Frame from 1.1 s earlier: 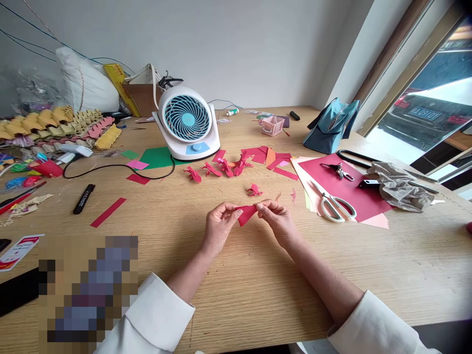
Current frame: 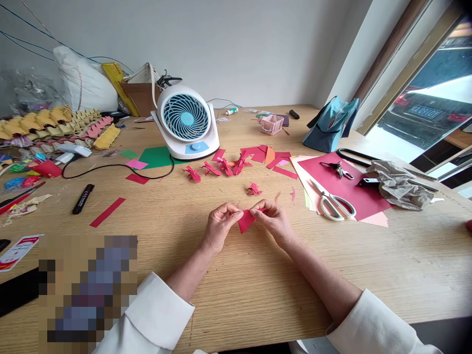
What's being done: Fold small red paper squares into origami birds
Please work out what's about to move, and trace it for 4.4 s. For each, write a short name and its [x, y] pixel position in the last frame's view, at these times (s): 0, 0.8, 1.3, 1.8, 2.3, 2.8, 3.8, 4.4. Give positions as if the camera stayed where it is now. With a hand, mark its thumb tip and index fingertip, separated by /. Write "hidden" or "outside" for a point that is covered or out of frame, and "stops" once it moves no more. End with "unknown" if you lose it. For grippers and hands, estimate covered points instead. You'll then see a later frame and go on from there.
folded red paper triangle: [246, 220] [249, 223] [242, 200] [249, 203] [247, 203] [245, 205] stops
right hand: [250, 210]/[253, 214] [254, 208]/[258, 213] [264, 199]/[254, 203] [244, 212]/[246, 217] [247, 211]/[255, 220] [248, 211]/[255, 221] [253, 207]/[258, 215] [269, 196]/[269, 199]

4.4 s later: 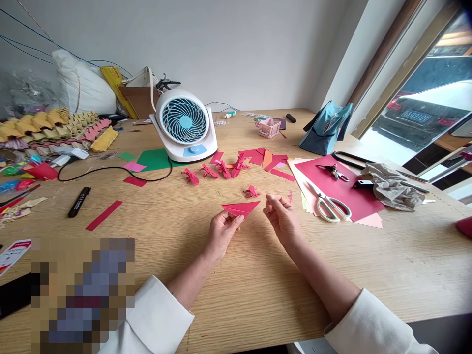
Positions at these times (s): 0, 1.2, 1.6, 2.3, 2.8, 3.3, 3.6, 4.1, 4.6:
folded red paper triangle: [240, 208] [250, 210] [251, 210] [252, 212] [250, 210] [247, 209] [245, 209] [235, 213] [239, 214]
left hand: [245, 216]/[242, 218] [236, 209]/[232, 215] [236, 210]/[232, 219] [241, 213]/[236, 219] [236, 210]/[235, 218] [233, 207]/[230, 214] [236, 211]/[232, 213] [231, 208]/[230, 208] [238, 211]/[242, 215]
right hand: [266, 198]/[267, 202] [245, 214]/[251, 222] [246, 214]/[251, 223] [244, 217]/[246, 220] [246, 214]/[250, 223] [247, 213]/[253, 222] [247, 213]/[253, 220] [248, 216]/[246, 223] [244, 217]/[245, 220]

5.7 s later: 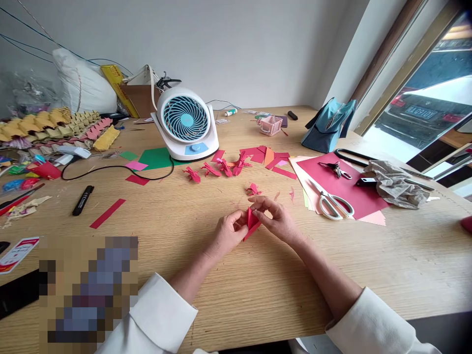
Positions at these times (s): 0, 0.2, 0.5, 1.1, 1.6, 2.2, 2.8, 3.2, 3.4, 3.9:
folded red paper triangle: [251, 223] [248, 219] [249, 228] [249, 245] [250, 243] [256, 243] [256, 245] stops
left hand: [248, 224]/[251, 223] [245, 222]/[243, 209] [243, 225]/[249, 211] [239, 240]/[250, 239] [238, 236]/[250, 234] [250, 237]/[250, 236] [252, 242]/[254, 237] [254, 243]/[253, 242] [256, 244]/[256, 242] [246, 235]/[244, 237]
right hand: [255, 211]/[249, 201] [255, 212]/[249, 206] [252, 221]/[246, 218] [256, 235]/[252, 240] [256, 241]/[260, 240] [271, 233]/[269, 237] [265, 243]/[267, 242] [263, 249]/[264, 246] [261, 248]/[265, 248] [261, 244]/[270, 248]

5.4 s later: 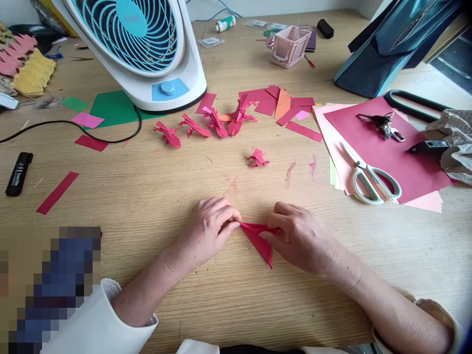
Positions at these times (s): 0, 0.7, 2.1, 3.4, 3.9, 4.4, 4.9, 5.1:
folded red paper triangle: [260, 240] [261, 240] [260, 238] [267, 228] [266, 211] [265, 214] [257, 219] [257, 220]
left hand: [237, 222]/[237, 225] [241, 223]/[239, 227] [240, 219]/[239, 224] [250, 219]/[251, 217] [252, 221]/[249, 219] [252, 221]/[247, 221] [256, 222]/[249, 225] [259, 225]/[253, 225]
right hand: [264, 232]/[277, 239] [264, 231]/[278, 239] [269, 224]/[275, 231] [270, 218]/[276, 223] [256, 223]/[260, 219] [265, 216]/[273, 217] [258, 228]/[265, 223] [258, 231]/[264, 223]

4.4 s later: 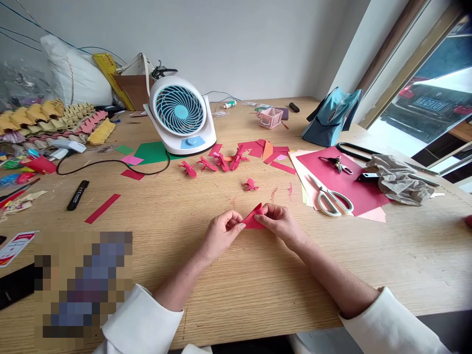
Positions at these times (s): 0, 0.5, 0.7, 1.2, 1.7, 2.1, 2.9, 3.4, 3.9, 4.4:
folded red paper triangle: [254, 218] [248, 222] [248, 222] [247, 223] [248, 223] [247, 224] [250, 228] [251, 229] [244, 230] [247, 232]
left hand: [245, 224]/[242, 225] [248, 225]/[244, 229] [250, 225]/[246, 228] [246, 224]/[242, 230] [248, 225]/[245, 229] [250, 225]/[239, 236] [251, 228]/[237, 238] [248, 232]/[237, 238] [245, 226]/[243, 231] [242, 222]/[241, 231]
right hand: [252, 216]/[260, 221] [248, 224]/[254, 226] [248, 226]/[253, 226] [250, 224]/[255, 226] [249, 223]/[254, 226] [248, 224]/[252, 226] [248, 223]/[250, 226] [260, 213]/[260, 211] [245, 229]/[255, 232] [247, 226]/[257, 233]

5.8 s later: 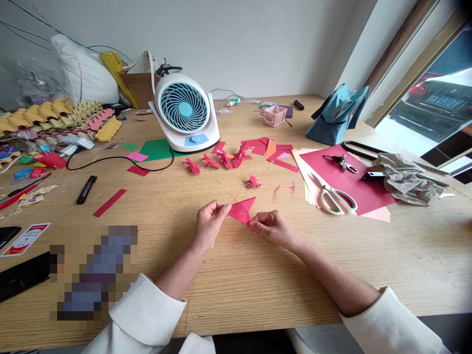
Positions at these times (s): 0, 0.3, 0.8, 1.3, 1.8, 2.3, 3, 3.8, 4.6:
folded red paper triangle: [242, 210] [235, 205] [250, 215] [249, 214] [243, 210] [243, 208] [249, 214] [253, 219] [250, 223]
left hand: [232, 205]/[227, 214] [226, 200]/[220, 209] [239, 211]/[235, 217] [238, 208]/[233, 214] [230, 204]/[228, 209] [227, 202]/[225, 208] [233, 206]/[232, 211] [238, 210]/[236, 218] [245, 216]/[239, 220]
right hand: [248, 224]/[254, 234] [249, 218]/[254, 229] [247, 221]/[261, 233] [248, 221]/[261, 232] [248, 226]/[259, 234] [248, 222]/[258, 235] [248, 221]/[259, 235] [249, 217]/[267, 236] [249, 218]/[260, 230]

